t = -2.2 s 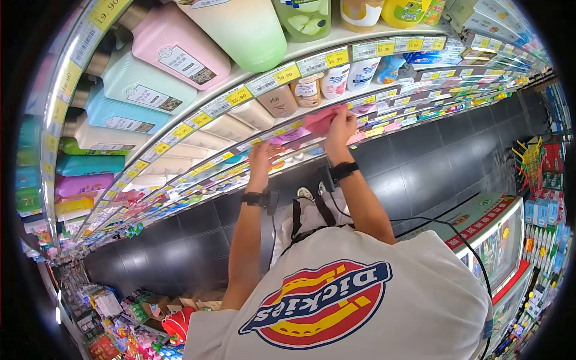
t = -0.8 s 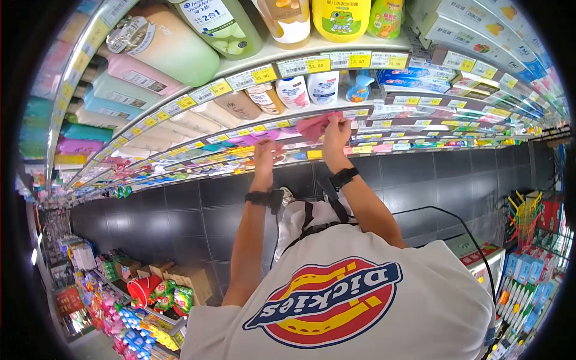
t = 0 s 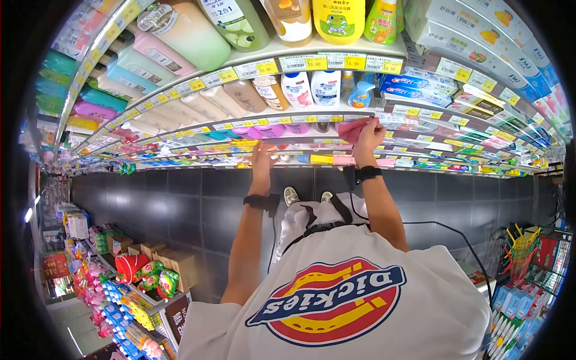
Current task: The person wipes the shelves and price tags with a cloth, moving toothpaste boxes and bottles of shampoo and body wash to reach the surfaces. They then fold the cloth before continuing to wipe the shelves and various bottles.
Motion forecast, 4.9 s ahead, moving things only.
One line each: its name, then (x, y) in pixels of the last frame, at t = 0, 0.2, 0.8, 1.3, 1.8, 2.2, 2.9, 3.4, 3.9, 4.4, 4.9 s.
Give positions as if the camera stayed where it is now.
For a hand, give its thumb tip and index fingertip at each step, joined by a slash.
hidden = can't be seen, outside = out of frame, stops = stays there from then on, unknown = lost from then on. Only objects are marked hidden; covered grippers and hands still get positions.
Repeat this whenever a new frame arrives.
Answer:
pink cleaning cloth: (353, 130) (341, 130) (336, 131) (335, 130) (314, 140) (281, 169) (280, 134) hidden outside (97, 63) (77, 93)
left hand: (265, 146)/(264, 140) (273, 129)/(262, 123) (292, 130)/(270, 120) (296, 143)/(283, 130) (306, 154)/(307, 148) (285, 189)/(283, 166) (198, 191)/(198, 177) (84, 97)/(64, 86) (103, 88)/(76, 77) (94, 101)/(70, 88) (76, 121)/(58, 115)
right hand: (371, 120)/(370, 123) (359, 118)/(360, 122) (355, 117)/(355, 121) (353, 118)/(353, 121) (327, 122)/(326, 129) (296, 150)/(294, 156) (284, 145)/(287, 129) unknown

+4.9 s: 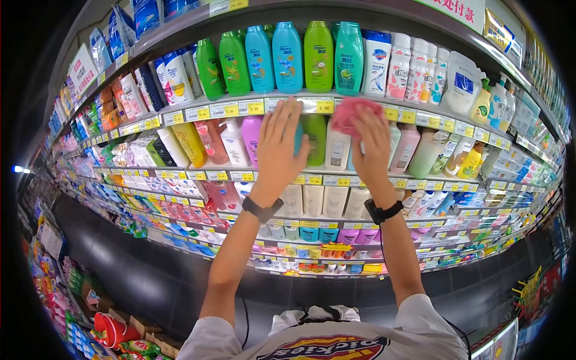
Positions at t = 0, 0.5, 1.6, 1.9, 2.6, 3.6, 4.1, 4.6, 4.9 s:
pink cleaning cloth: (354, 116) (340, 114) (302, 112) (245, 121) (217, 116) (161, 122) (167, 122) (176, 167) (196, 257)
left hand: (303, 135)/(300, 103) (286, 137)/(283, 103) (256, 150)/(249, 111) (206, 146)/(190, 112) (156, 137)/(144, 115) (143, 147)/(139, 127) (160, 211)/(160, 194) (178, 229)/(180, 218) (186, 263)/(192, 244)
right hand: (360, 135)/(355, 117) (347, 132)/(343, 115) (299, 127)/(299, 108) (250, 136)/(245, 120) (216, 126)/(217, 113) (164, 134)/(160, 120) (169, 133)/(165, 119) (181, 173)/(174, 164) (199, 264)/(199, 256)

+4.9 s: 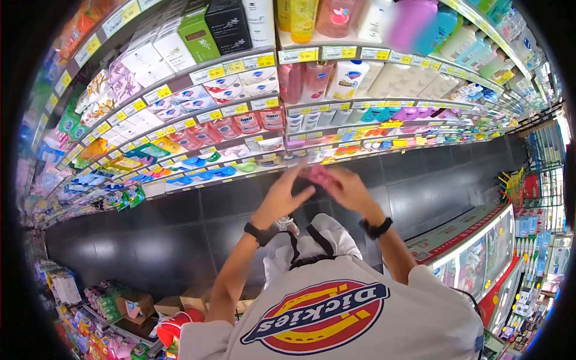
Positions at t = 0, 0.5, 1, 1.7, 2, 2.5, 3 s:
pink cleaning cloth: (320, 176) (349, 231) (327, 257) (254, 277) (246, 253) (279, 83) outside
left hand: (312, 192)/(306, 162) (340, 235)/(334, 219) (322, 262)/(318, 263) (245, 280)/(243, 277) (218, 265)/(217, 264) (165, 194)/(177, 202) (106, 74)/(85, 53)
right hand: (329, 183)/(325, 172) (359, 233)/(359, 220) (341, 259)/(334, 251) (258, 279)/(253, 270) (252, 251)/(248, 240) (287, 83)/(302, 69) outside

